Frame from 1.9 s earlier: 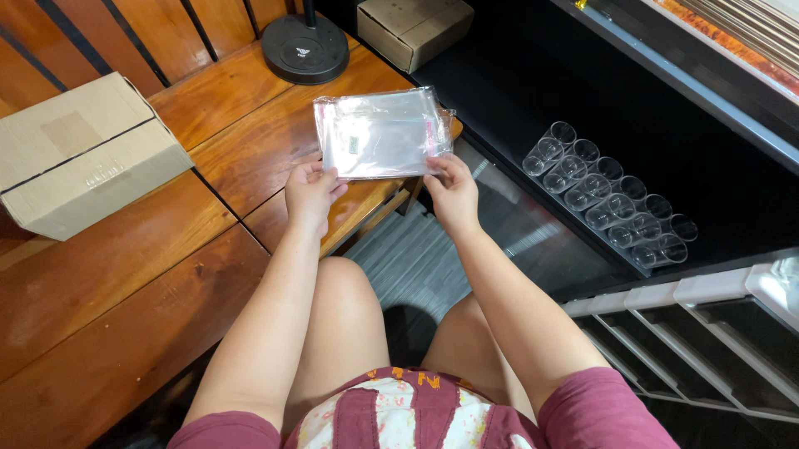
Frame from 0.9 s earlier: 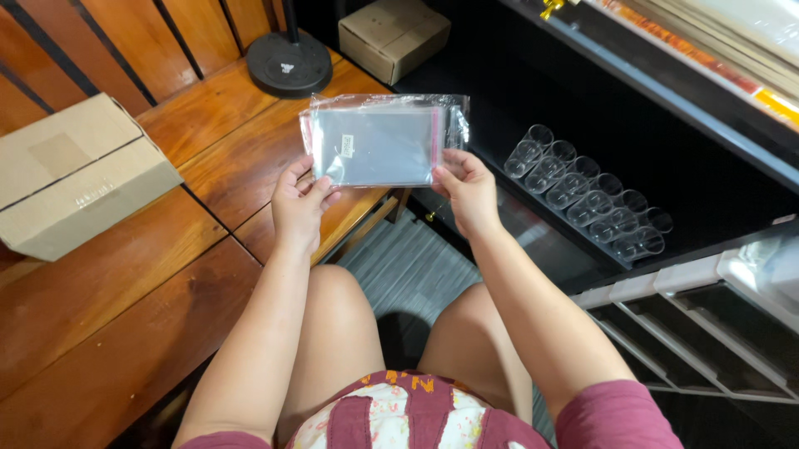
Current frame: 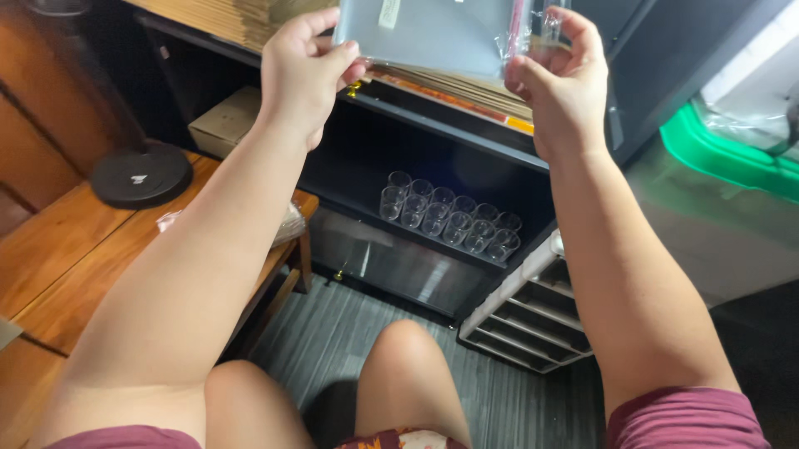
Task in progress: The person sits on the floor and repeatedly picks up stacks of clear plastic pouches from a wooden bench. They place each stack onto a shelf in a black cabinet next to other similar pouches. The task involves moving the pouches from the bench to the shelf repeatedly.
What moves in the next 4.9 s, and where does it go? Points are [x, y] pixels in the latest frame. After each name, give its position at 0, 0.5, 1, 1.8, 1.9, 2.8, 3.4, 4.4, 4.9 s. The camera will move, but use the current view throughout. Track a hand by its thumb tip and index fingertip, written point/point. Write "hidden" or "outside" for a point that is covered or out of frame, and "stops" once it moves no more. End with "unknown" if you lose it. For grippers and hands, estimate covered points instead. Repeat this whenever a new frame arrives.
wide pack of clear plastic pouches with pink strip: [443, 22] [498, 19] [488, 39] [487, 52] [483, 70] [483, 70] [483, 70] [483, 70] hidden
left hand: [354, 44]/[337, 10] [416, 8]/outside [418, 21]/outside [417, 25]/[417, 24] [418, 19]/[412, 16] [307, 297]/[305, 288] [322, 323]/[321, 317] [315, 326]/[316, 319] [232, 274]/[229, 267]
right hand: [513, 66]/[547, 16] [550, 49]/[576, 19] [535, 59]/[557, 35] [535, 67]/[579, 36] [545, 51]/[594, 26] [358, 253]/[360, 246] [320, 319]/[318, 310] [320, 318]/[322, 313] [293, 257]/[292, 253]

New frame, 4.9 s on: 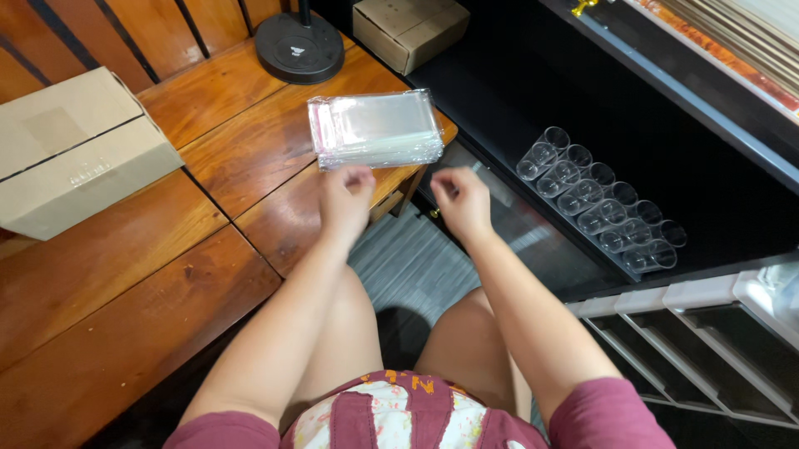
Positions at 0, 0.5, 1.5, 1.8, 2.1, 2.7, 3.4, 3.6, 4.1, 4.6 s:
pack of clear plastic pouches: [377, 123] [377, 123] [376, 127] [377, 127] [378, 129] [371, 129] [394, 86] [384, 105] [369, 92] [425, 94]
left hand: [373, 181]/[371, 173] [352, 170]/[330, 139] [359, 163]/[349, 149] [352, 163]/[343, 148] [331, 162]/[313, 148] [341, 143]/[324, 122] [387, 104]/[348, 52] [380, 96]/[372, 73] [340, 85]/[327, 69] [375, 93]/[373, 88]
right hand: [432, 184]/[433, 180] [393, 164]/[399, 127] [371, 161]/[371, 153] [370, 156]/[373, 157] [377, 144]/[380, 146] [396, 141]/[406, 130] [428, 126]/[421, 116] [420, 122]/[414, 122] [401, 146]/[409, 141] [470, 132]/[483, 113]

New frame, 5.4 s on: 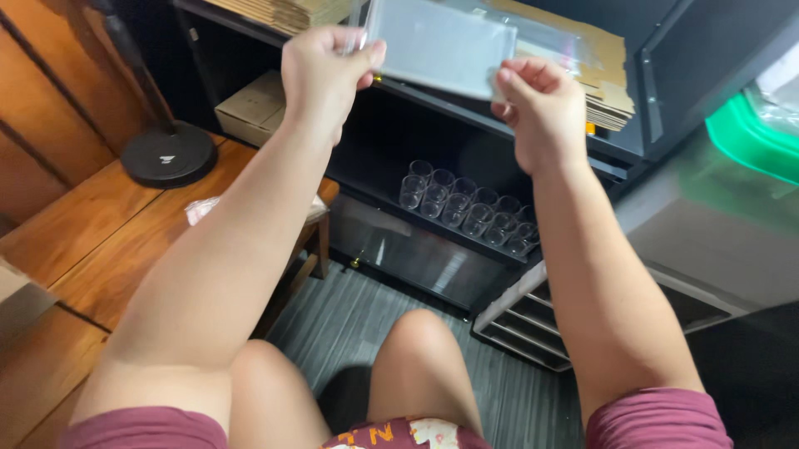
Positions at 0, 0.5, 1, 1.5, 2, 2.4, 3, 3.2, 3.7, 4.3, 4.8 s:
pack of clear plastic pouches: [437, 45] [521, 1] [519, 9] [505, 27] [494, 45] stops
left hand: [385, 46]/[368, 37] outside outside/[445, 4] outside/[442, 14] [414, 14]/[406, 10] [348, 116]/[340, 110] [330, 284]/[334, 277] [336, 291]/[341, 289] [335, 302]/[338, 294] stops
right hand: [500, 72]/[508, 68] [578, 24]/[580, 15] [573, 25]/[568, 22] [572, 46]/[556, 46] [542, 46]/[546, 39] [418, 146]/[417, 142] [338, 295]/[335, 293] [341, 301]/[339, 299] [339, 311]/[334, 304] [339, 305]/[332, 296] [339, 302]/[335, 295]

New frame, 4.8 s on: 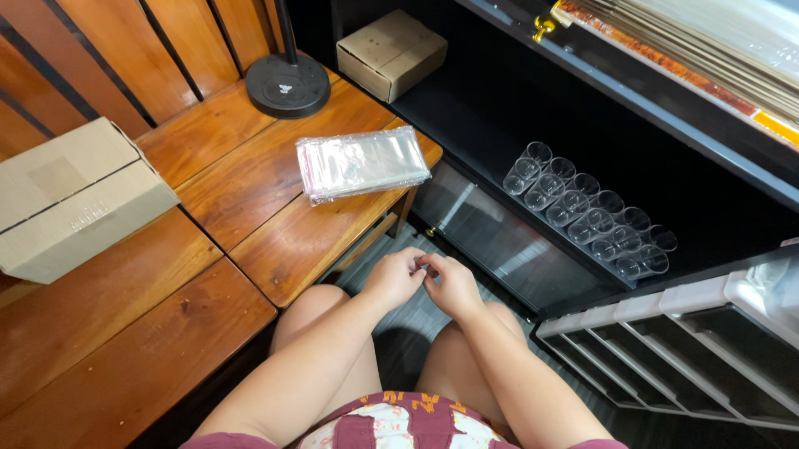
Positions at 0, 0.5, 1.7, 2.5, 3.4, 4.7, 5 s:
long pack of clear plastic pouches with pink strip: [362, 161] [362, 161] [354, 164] [357, 169] [357, 162] [411, 154] [513, 89]
left hand: [422, 273]/[423, 257] [421, 273]/[423, 257] [302, 192]/[300, 189] [304, 192]/[302, 191] [310, 178]/[305, 177] [336, 182]/[327, 169] [404, 120]/[389, 94]
right hand: [422, 272]/[419, 264] [423, 276]/[419, 264] [422, 168]/[426, 164] [417, 184]/[425, 181] [421, 168]/[425, 163] [474, 187]/[483, 168] [592, 135]/[617, 106]

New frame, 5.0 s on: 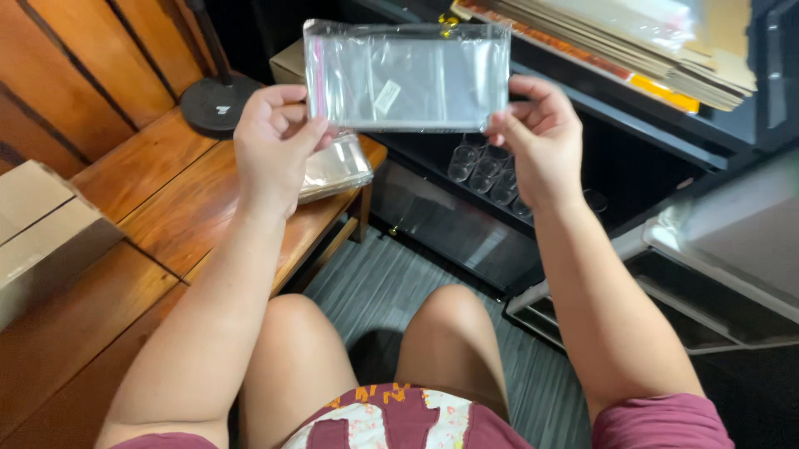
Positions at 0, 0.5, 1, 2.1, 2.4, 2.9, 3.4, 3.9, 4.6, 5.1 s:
long pack of clear plastic pouches with pink strip: [408, 77] outside outside outside [614, 7] stops
left hand: [324, 119]/[306, 97] [488, 2]/outside outside outside outside [421, 84]/[424, 63] [353, 234]/[351, 222] [371, 267]/[371, 257] [368, 280]/[371, 275] [362, 279]/[368, 276]
right hand: [494, 112]/[511, 83] [678, 20]/outside outside [691, 20]/[702, 7] [700, 16]/outside [651, 62]/[674, 42] [410, 215]/[409, 204] [370, 266]/[372, 256] [368, 275]/[370, 274] [370, 274]/[373, 274]

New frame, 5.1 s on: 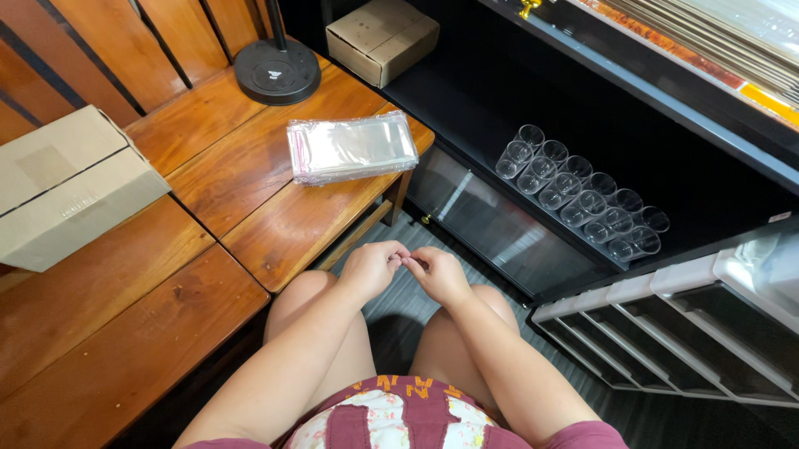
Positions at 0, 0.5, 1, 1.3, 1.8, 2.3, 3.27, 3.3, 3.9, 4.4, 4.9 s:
long pack of clear plastic pouches with pink strip: [352, 146] [352, 146] [352, 146] [352, 146] [352, 146] [345, 142] [344, 156] [343, 157] [347, 166] [352, 171] [376, 157]
left hand: [397, 263]/[404, 262] [396, 262]/[404, 261] [398, 261]/[404, 259] [400, 261]/[405, 257] [370, 217]/[370, 210] [314, 188]/[298, 159] [303, 184]/[289, 169] [302, 183]/[287, 169] [315, 197]/[298, 170] [317, 204]/[301, 174] [332, 190]/[318, 160]
right hand: [405, 259]/[407, 260] [404, 259]/[407, 259] [404, 258]/[406, 261] [404, 257]/[406, 260] [414, 221]/[415, 222] [398, 172]/[406, 134] [408, 165]/[413, 159] [408, 166]/[415, 159] [408, 188]/[414, 167] [404, 198]/[414, 172] [441, 186]/[448, 160]

